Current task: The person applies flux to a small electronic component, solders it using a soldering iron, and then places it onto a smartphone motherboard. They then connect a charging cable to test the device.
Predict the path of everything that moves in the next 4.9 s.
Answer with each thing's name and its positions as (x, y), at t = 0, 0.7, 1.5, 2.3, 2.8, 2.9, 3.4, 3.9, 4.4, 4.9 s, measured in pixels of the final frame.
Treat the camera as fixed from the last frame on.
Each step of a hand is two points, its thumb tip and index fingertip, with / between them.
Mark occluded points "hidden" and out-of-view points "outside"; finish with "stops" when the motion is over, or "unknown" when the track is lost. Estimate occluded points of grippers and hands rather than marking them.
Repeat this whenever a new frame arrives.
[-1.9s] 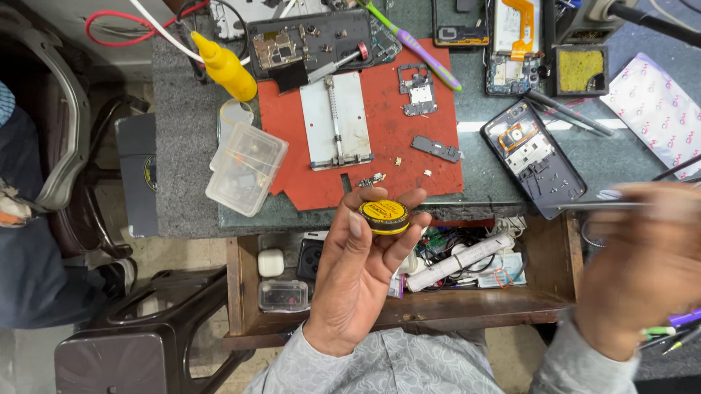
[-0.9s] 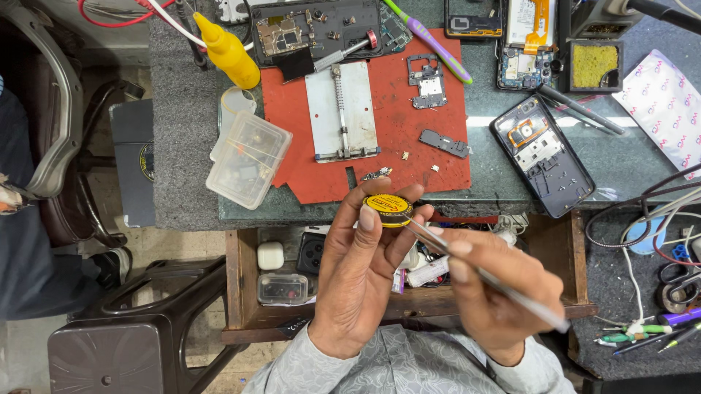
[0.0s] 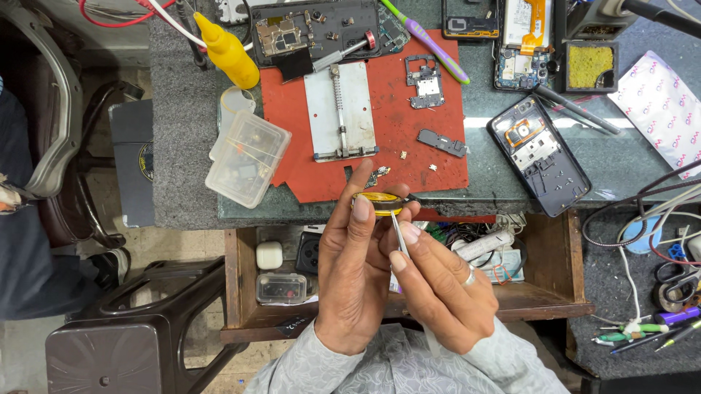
yellow flux tin base: (382, 211) (379, 211) (375, 214) (397, 230) (403, 262) (408, 263) (385, 242) (373, 224) (368, 214) (366, 215)
round metal tin lid with yellow label: (380, 199) (378, 199) (373, 201) (391, 212) (411, 263) (415, 263) (492, 173) (473, 168) stops
metal tweezers: (404, 252) (405, 246) (472, 262) (506, 214) (443, 260) (430, 268) (530, 183) (530, 179) (480, 220) (452, 231)
left hand: (356, 203)/(369, 165) (359, 203)/(369, 166) (358, 208)/(365, 161) (387, 223)/(382, 166) (409, 287)/(408, 248) (411, 289)/(413, 254) (380, 267)/(394, 225) (381, 258)/(371, 205) (383, 246)/(367, 197) (383, 245)/(368, 200)
right hand: (413, 259)/(401, 247) (421, 259)/(409, 246) (436, 235)/(428, 223) (484, 216)/(467, 217) (422, 315)/(413, 236) (418, 305)/(407, 242) (473, 197)/(501, 154) (489, 181)/(521, 150) (452, 212)/(444, 203) (419, 223)/(420, 214)

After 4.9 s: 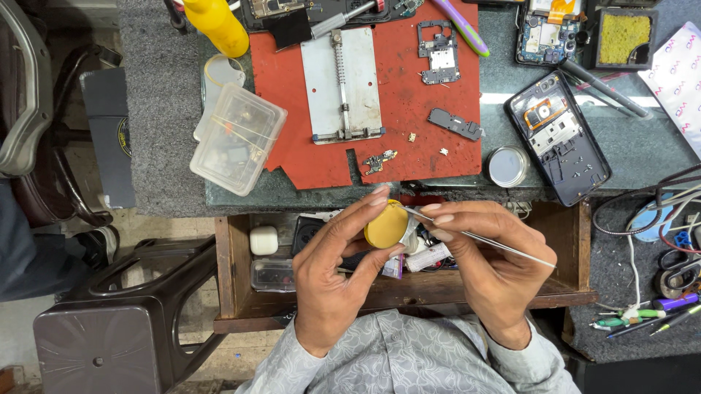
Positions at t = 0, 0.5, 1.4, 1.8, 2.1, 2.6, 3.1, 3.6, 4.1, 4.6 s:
yellow flux tin base: (386, 224) (382, 224) (374, 220) (317, 185) (316, 174) stops
metal tweezers: (480, 238) (479, 234) (473, 222) (474, 203) (469, 177) (483, 170) (522, 198) (518, 204) (510, 200) (506, 198)
small charging port circuit board: (380, 161) (380, 161) (380, 161) (380, 161) (380, 161) (391, 161) (415, 199) (417, 202) (420, 206) (421, 208)
left hand: (396, 249)/(382, 199) (396, 249)/(379, 199) (390, 247)/(371, 199) (338, 201)/(306, 164) (334, 192)/(302, 163) (376, 174)/(376, 149) (396, 204)/(401, 191) (398, 212)/(398, 198) (402, 215)/(404, 201) (403, 217)/(406, 204)
right hand: (440, 225)/(443, 216) (441, 222)/(443, 213) (437, 217)/(442, 207) (442, 198)/(448, 193) (452, 176)/(459, 168) (468, 169)/(478, 166) (514, 199)/(519, 196) (509, 209)/(500, 204) (501, 207)/(488, 202) (495, 202)/(486, 201)

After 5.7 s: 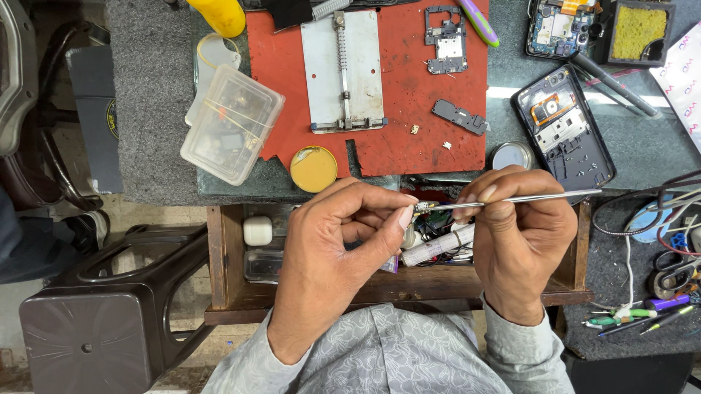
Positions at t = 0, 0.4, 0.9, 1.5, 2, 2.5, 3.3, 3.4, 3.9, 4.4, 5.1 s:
metal tweezers: (513, 199) (511, 202) (521, 206) (522, 206) (519, 198) (521, 199) (511, 210) (510, 210) (509, 207) (547, 121) (498, 11)
small charging port circuit board: (424, 207) (426, 206) (427, 207) (430, 207) (429, 206) (429, 206) (423, 205) (423, 205) (424, 206) (419, 203) (408, 205)
left hand: (407, 216)/(410, 205) (407, 214)/(411, 203) (410, 217)/(415, 206) (413, 218)/(418, 205) (411, 219)/(416, 205) (411, 216)/(417, 203) (403, 216)/(407, 203) (403, 217)/(407, 204) (404, 216)/(411, 205) (403, 218)/(410, 199) (399, 219)/(396, 201)
right hand: (497, 201)/(489, 202) (502, 203)/(492, 204) (507, 205)/(501, 206) (512, 202)/(503, 211) (510, 193)/(501, 209) (513, 192)/(504, 212) (501, 209)/(493, 207) (499, 208)/(491, 206) (496, 206)/(490, 206) (555, 119)/(562, 104) outside

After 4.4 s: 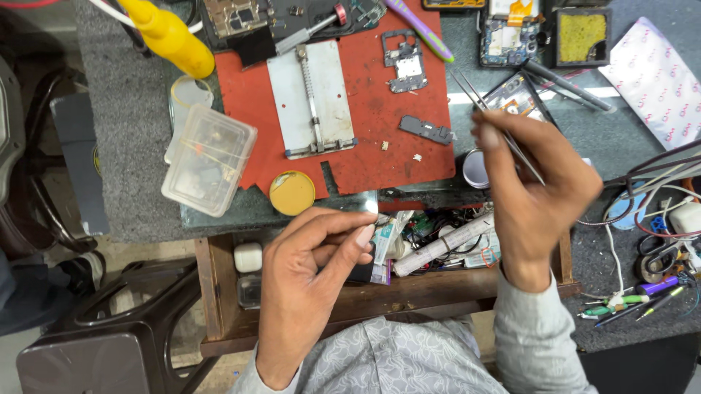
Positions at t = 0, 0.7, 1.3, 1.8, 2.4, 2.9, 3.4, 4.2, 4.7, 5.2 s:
metal tweezers: (499, 129) (443, 36) stops
small charging port circuit board: (380, 220) (372, 221) (375, 180) (370, 174) (363, 163) (359, 154) stops
black soldering iron: hidden outside (636, 28) (585, 73) (446, 185) (421, 177) stops
left hand: (366, 236)/(372, 217) (364, 237)/(361, 219) (377, 192)/(368, 170) (369, 196)/(357, 173) (357, 186)/(352, 160) (346, 183)/(348, 150) stops
right hand: (490, 132)/(494, 119) (496, 25)/outside outside (565, 92)/(550, 82) (421, 177)/(415, 166) (402, 169)/(402, 158) stops

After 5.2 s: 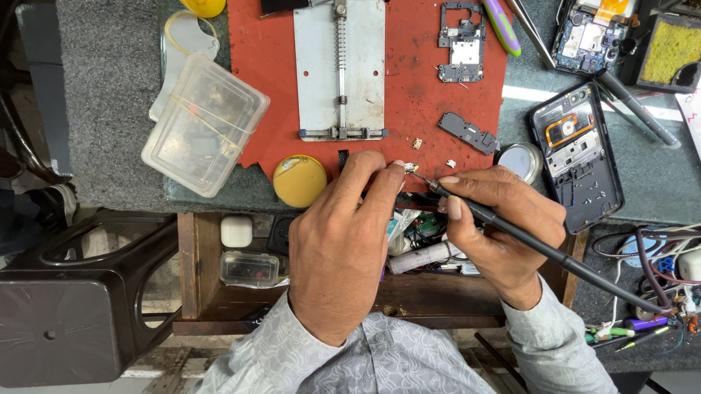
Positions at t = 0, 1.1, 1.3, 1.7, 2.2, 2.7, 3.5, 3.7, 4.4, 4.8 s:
small charging port circuit board: (410, 167) (412, 169) (412, 169) (412, 168) (413, 169) (413, 168) (431, 173) stops
black soldering iron: (490, 217) (492, 217) (493, 216) (493, 216) (494, 217) (494, 218) (507, 228) (505, 230) (494, 236) (493, 236)
left hand: (382, 203)/(395, 164) (384, 204)/(398, 165) (383, 205)/(397, 166) (383, 204)/(398, 163) (384, 204)/(397, 164) (383, 205)/(398, 165) (399, 214)/(418, 169) stops
right hand: (451, 190)/(457, 177) (456, 190)/(462, 179) (457, 189)/(463, 177) (457, 190)/(462, 176) (460, 189)/(465, 179) (459, 189)/(464, 179) (472, 196)/(483, 188) (469, 199)/(478, 188) (458, 202)/(471, 195) (456, 203)/(469, 195)

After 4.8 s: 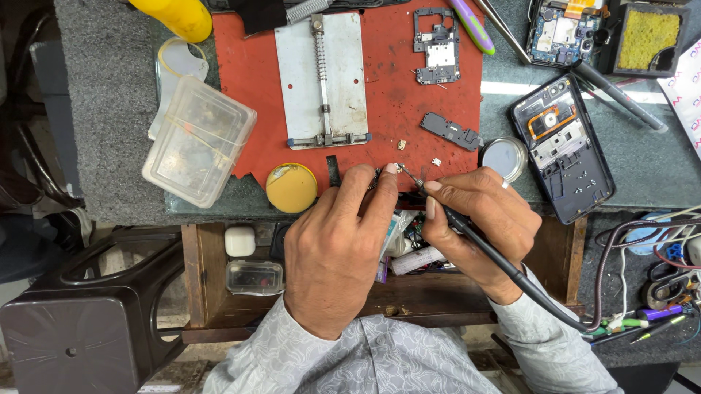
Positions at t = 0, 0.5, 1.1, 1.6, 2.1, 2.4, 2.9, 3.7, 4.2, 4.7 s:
black soldering iron: (462, 225) (462, 225) (466, 223) (467, 217) (460, 213) stops
left hand: (377, 209)/(386, 167) (376, 208)/(386, 169) (377, 209)/(385, 170) (365, 204)/(382, 166) (365, 200)/(376, 162) (366, 200)/(376, 162) (364, 199)/(376, 160) (362, 198)/(374, 160) stops
right hand: (428, 197)/(437, 188) (431, 196)/(437, 187) (435, 195)/(442, 186) (434, 196)/(438, 182) (427, 193)/(432, 178) (429, 191)/(434, 179) (427, 190)/(432, 176) stops

